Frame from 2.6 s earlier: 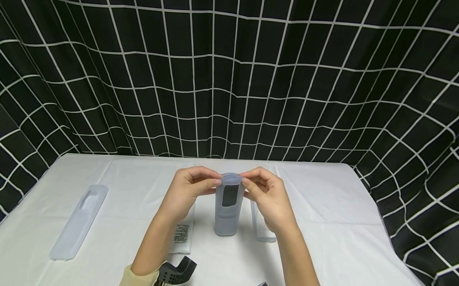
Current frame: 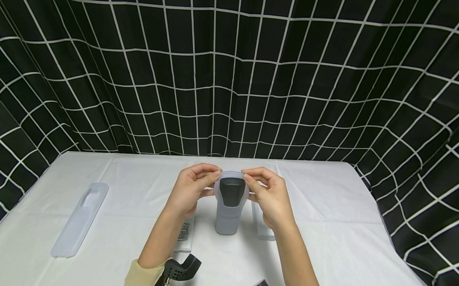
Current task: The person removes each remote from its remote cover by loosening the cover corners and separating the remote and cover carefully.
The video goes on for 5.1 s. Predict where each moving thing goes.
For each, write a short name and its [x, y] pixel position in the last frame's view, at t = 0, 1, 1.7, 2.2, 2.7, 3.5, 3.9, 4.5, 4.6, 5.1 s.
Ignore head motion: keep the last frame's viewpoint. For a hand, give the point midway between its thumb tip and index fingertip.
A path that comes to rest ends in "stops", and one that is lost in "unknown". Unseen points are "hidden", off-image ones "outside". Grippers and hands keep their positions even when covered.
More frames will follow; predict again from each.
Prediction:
left hand: [231, 171] [230, 169] [230, 174] [231, 179] [230, 180] [229, 181] [230, 181] [231, 179] [231, 179] [235, 181]
right hand: [251, 172] [252, 168] [253, 174] [253, 181] [253, 181] [253, 182] [253, 182] [256, 177] stops

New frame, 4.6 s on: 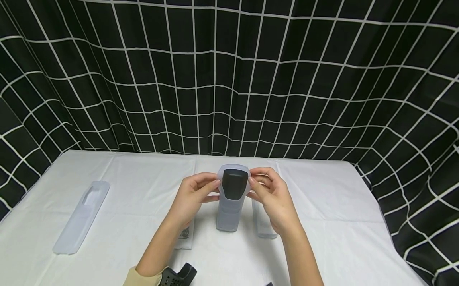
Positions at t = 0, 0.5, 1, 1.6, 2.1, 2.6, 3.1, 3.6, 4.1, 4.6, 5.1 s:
black remote control: [232, 201] [233, 206] [232, 216] [231, 221] [231, 219] [236, 205] [239, 194] [238, 187] [238, 186] [233, 190] [233, 187]
translucent silicone remote cover: [231, 202] [232, 207] [230, 216] [229, 221] [229, 219] [232, 207] [235, 195] [234, 188] [232, 187] [227, 190] [227, 188]
left hand: [232, 178] [235, 179] [238, 183] [240, 185] [241, 184] [242, 190] [238, 189] [238, 189] [234, 189] [226, 189] [224, 185]
right hand: [257, 174] [255, 172] [249, 178] [252, 181] [257, 179] [269, 170] [277, 165] [280, 163] [276, 166] [266, 180] [268, 179]

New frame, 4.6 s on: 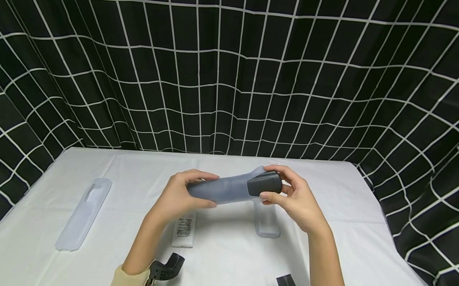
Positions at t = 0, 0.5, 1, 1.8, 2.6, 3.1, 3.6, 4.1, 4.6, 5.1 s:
translucent silicone remote cover: [229, 188] [229, 187] [224, 187] [222, 186] [220, 187] stops
left hand: [228, 188] [226, 184] [218, 186] [214, 185] [210, 185] [209, 184] [208, 184] [208, 177] [205, 177] [201, 176]
right hand: [268, 179] [270, 178] [267, 179] [267, 180] [268, 180] [269, 180] [269, 180] [273, 172] stops

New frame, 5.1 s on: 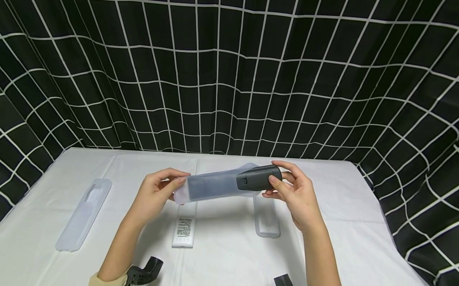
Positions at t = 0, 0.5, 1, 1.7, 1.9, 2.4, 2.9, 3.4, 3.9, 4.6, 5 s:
black remote control: [235, 183] [236, 183] [239, 182] [239, 181] [239, 181] [241, 181] [243, 179] [245, 179] [247, 179] [252, 178] [254, 178]
left hand: [201, 176] [201, 176] [200, 176] [198, 176] [198, 176] [197, 176] [196, 176] [194, 175] stops
right hand: [276, 169] [277, 168] [279, 167] [279, 167] [280, 167] [281, 167] [283, 166] [285, 166] [286, 166] [291, 165] [293, 164]

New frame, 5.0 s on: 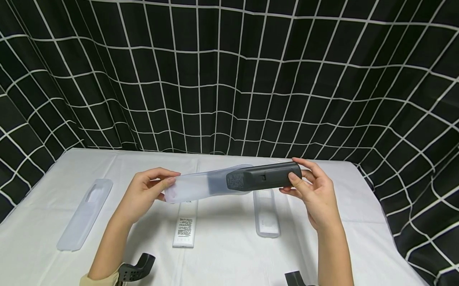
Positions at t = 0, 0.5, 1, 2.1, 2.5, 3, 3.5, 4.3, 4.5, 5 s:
black remote control: [255, 179] [259, 178] [259, 179] [250, 177] [250, 176] [250, 175] [256, 176] [261, 173] [263, 172] [265, 171]
translucent silicone remote cover: [210, 184] [215, 186] [216, 192] [211, 197] [211, 198] [211, 198] [214, 199] [211, 198] stops
left hand: [192, 175] [200, 180] [210, 186] [217, 188] [217, 189] [218, 189] [220, 189] [216, 188] stops
right hand: [294, 164] [298, 162] [298, 162] [286, 161] [285, 159] [281, 159] [289, 160] [295, 159] [297, 159] [300, 158]

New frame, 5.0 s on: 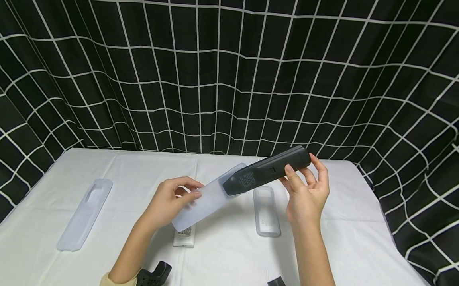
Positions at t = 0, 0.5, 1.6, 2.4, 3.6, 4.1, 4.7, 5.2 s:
black remote control: [265, 171] [267, 170] [273, 169] [279, 170] [255, 190] [244, 200] [236, 204] [231, 208]
translucent silicone remote cover: [209, 198] [209, 198] [209, 197] [203, 195] [197, 184] [184, 183] [172, 184] [158, 189]
left hand: [214, 187] [214, 186] [213, 186] [205, 183] [198, 177] [189, 176] [177, 177] [168, 181]
right hand: [300, 157] [302, 157] [308, 157] [314, 157] [284, 163] [270, 169] [257, 171] [250, 173]

